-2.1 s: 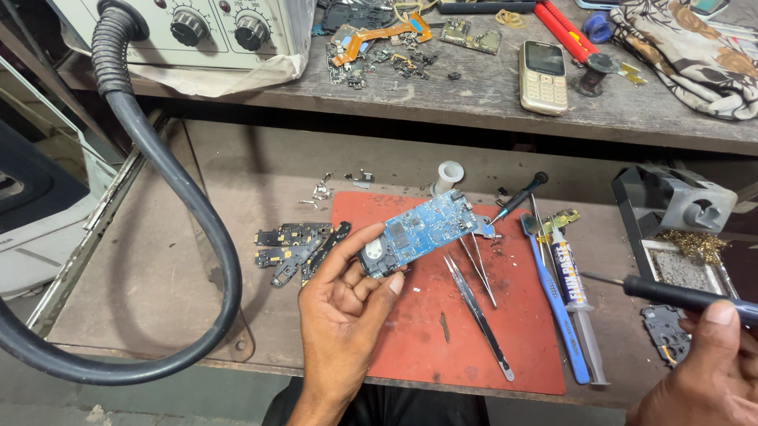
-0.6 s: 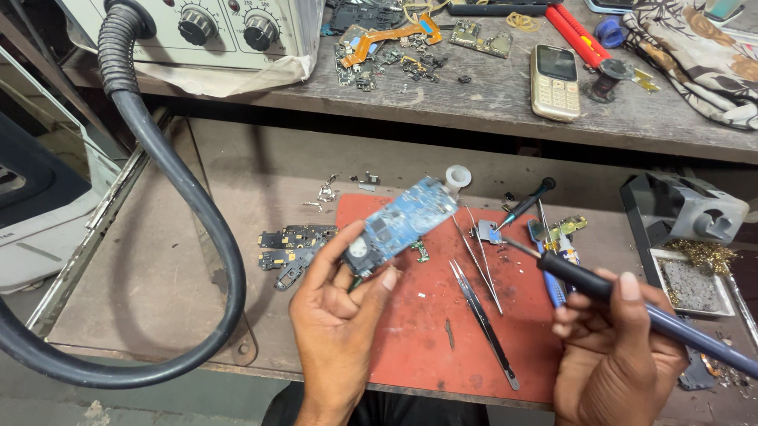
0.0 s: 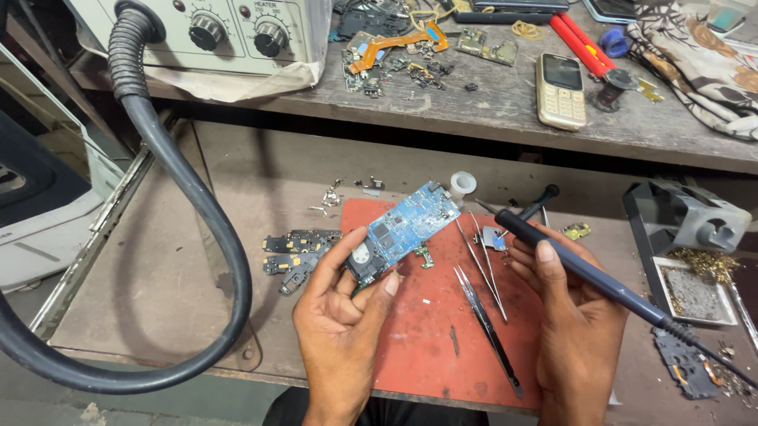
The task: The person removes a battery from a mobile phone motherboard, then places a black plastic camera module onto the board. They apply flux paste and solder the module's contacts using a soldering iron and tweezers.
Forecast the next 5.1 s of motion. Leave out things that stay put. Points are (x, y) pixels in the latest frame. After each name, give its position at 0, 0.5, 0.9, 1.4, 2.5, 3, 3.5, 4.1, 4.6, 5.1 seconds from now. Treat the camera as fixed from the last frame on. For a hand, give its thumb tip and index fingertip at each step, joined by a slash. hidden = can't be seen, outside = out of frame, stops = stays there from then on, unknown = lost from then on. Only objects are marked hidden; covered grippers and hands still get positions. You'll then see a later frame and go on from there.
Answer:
blue phone motherboard: (403, 231) (405, 228) (405, 229) (405, 229) hidden (404, 230) (406, 231) (416, 233) (434, 240) (479, 278)
blue and black soldering iron: (577, 265) (563, 264) (563, 265) (563, 265) (561, 264) (561, 265) (579, 266) (645, 299) (638, 292) (618, 290)
right hand: (541, 245)/(536, 227) (528, 251)/(531, 231) (528, 250)/(529, 232) (527, 250)/(530, 232) (525, 250)/(528, 231) (525, 250)/(528, 231) (545, 249)/(542, 231) (626, 269)/(624, 262) (650, 281)/(613, 246) (565, 284)/(599, 241)

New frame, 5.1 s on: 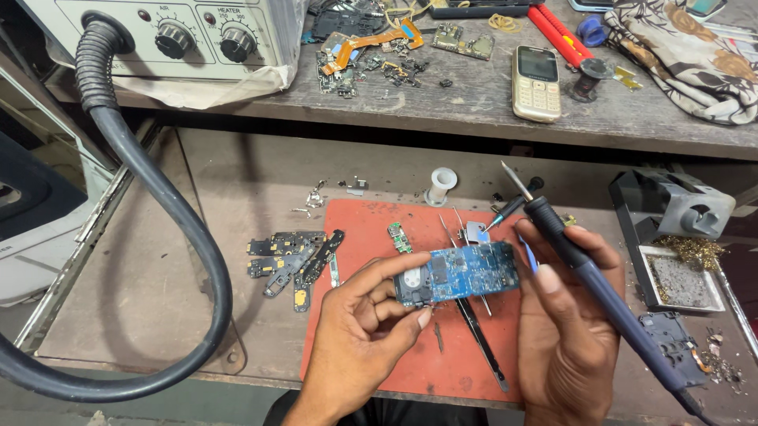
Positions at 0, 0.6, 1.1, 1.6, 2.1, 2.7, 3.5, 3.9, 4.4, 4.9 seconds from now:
blue phone motherboard: (457, 273) (467, 282) (475, 283) (474, 282) (467, 278) (473, 281) stops
blue and black soldering iron: (592, 279) (589, 285) (607, 296) (603, 295) (577, 291) (561, 306) stops
left hand: (427, 320)/(425, 257) (438, 327)/(440, 260) (442, 325)/(416, 236) (430, 313)/(414, 246) (425, 304)/(416, 233) (431, 302)/(425, 232) (436, 303)/(416, 226) (434, 303)/(418, 241) (431, 298)/(426, 252) (430, 297)/(425, 255)
right hand: (540, 276)/(572, 231) (512, 293)/(566, 238) (526, 295)/(592, 245) (523, 300)/(586, 239) (481, 303)/(540, 241) (467, 314)/(523, 251) (476, 305)/(536, 256) stops

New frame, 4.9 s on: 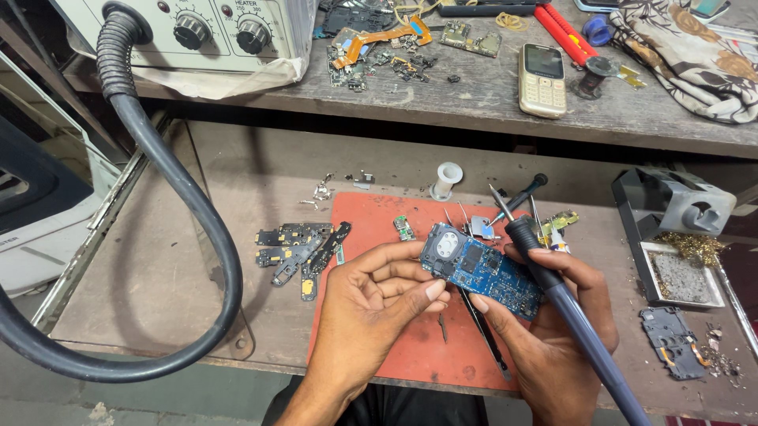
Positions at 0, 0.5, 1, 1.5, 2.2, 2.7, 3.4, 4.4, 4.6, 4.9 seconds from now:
blue phone motherboard: (481, 270) (478, 271) (477, 273) (476, 274) (477, 272) (464, 270) (460, 263) (462, 254) stops
blue and black soldering iron: (565, 303) (561, 305) (558, 306) (553, 300) (556, 300) (603, 322) (557, 369) (545, 360) stops
left hand: (435, 288)/(430, 248) (436, 288)/(421, 215) (433, 292)/(442, 252) (432, 294)/(438, 260) (433, 295)/(441, 258) (427, 296)/(429, 267) (422, 293)/(424, 264) (429, 284)/(431, 260) stops
right hand: (477, 297)/(535, 249) (477, 298)/(531, 249) (476, 299)/(527, 250) (474, 302)/(518, 247) (477, 299)/(519, 247) (559, 298)/(588, 279) (516, 340)/(534, 322) (498, 335)/(513, 312) stops

